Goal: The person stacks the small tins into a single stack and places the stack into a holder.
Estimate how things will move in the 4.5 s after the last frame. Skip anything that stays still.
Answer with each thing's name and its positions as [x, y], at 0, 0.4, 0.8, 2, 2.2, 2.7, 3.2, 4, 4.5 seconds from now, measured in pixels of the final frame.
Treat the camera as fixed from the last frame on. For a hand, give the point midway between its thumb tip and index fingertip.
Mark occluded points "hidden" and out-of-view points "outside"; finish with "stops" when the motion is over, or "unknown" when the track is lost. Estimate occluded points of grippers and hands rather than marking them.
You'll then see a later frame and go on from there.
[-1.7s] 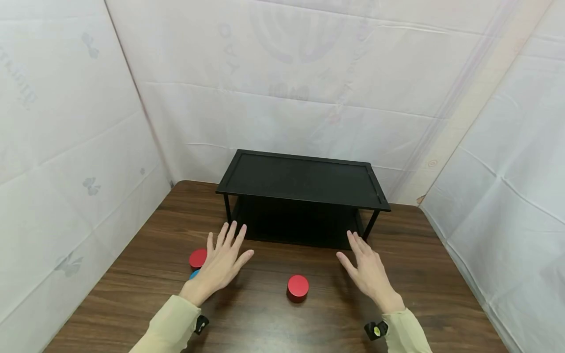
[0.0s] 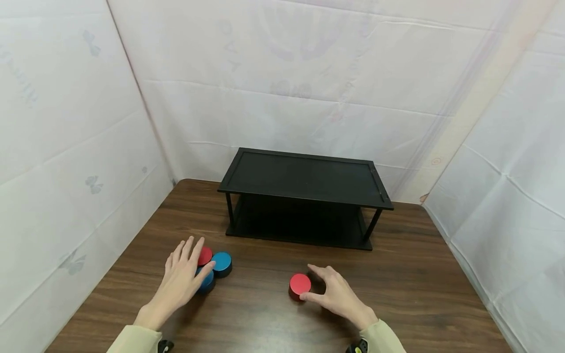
left hand: [201, 252] [195, 267] [189, 284] [195, 285] [195, 284] stops

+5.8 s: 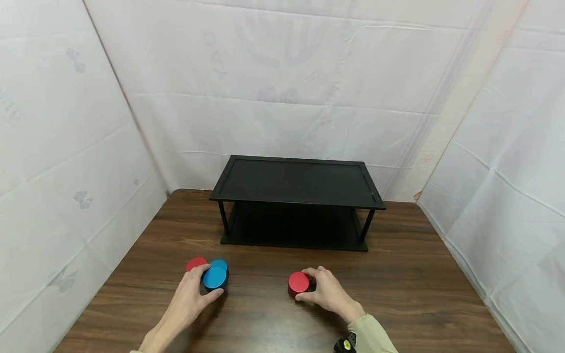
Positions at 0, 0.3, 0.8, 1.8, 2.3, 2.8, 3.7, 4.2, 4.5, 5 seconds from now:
small round blue tin: [215, 279] [218, 276] [229, 269] [247, 265] [253, 266] [257, 266] [268, 265] [274, 265] [279, 267] [287, 268]
left hand: [208, 278] [213, 275] [223, 268] [241, 265] [247, 266] [252, 265] [262, 264] [270, 265] [274, 266] [281, 268]

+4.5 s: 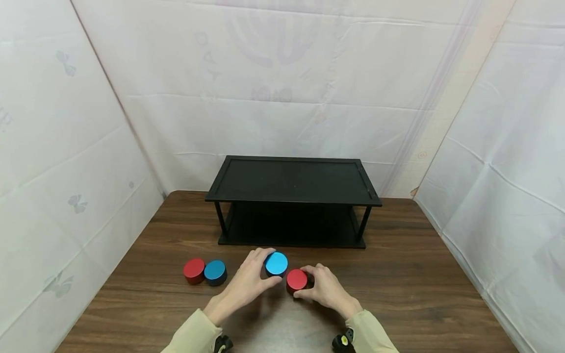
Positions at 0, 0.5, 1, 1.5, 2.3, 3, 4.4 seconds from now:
small round blue tin: [276, 266] [284, 267] [287, 269] [292, 272] [294, 273] stops
left hand: [271, 265] [279, 267] [283, 270] [287, 272] unknown

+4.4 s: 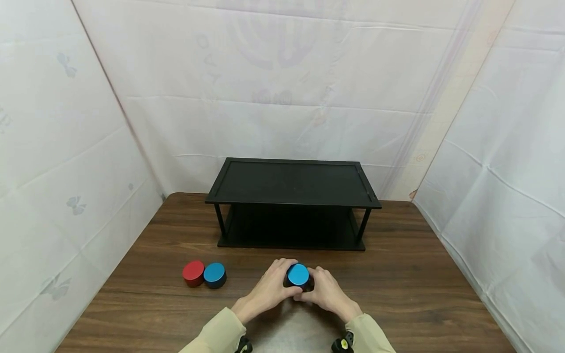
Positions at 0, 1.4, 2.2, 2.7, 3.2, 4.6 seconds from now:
left hand: [293, 276] [278, 271] [246, 257] [223, 252] [207, 250] [187, 267]

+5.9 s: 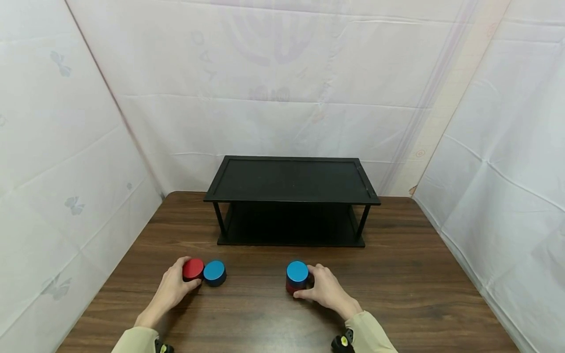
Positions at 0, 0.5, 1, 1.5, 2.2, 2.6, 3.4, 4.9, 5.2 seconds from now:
small round red tin: [192, 271] [192, 270] [192, 267] [193, 263] [194, 257] [198, 255] [211, 251] [241, 251] [244, 251]

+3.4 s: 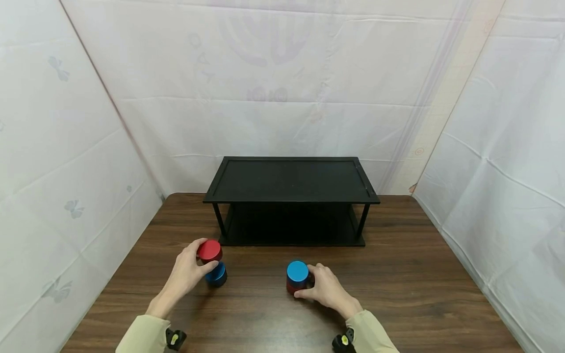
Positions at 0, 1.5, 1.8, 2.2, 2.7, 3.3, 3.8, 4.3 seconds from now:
small round red tin: [210, 252] [240, 251] [244, 251] [247, 250] [247, 250] [253, 249] [261, 249] [269, 250]
left hand: [203, 252] [235, 253] [238, 252] [241, 252] [241, 251] [248, 250] [256, 249] [263, 251]

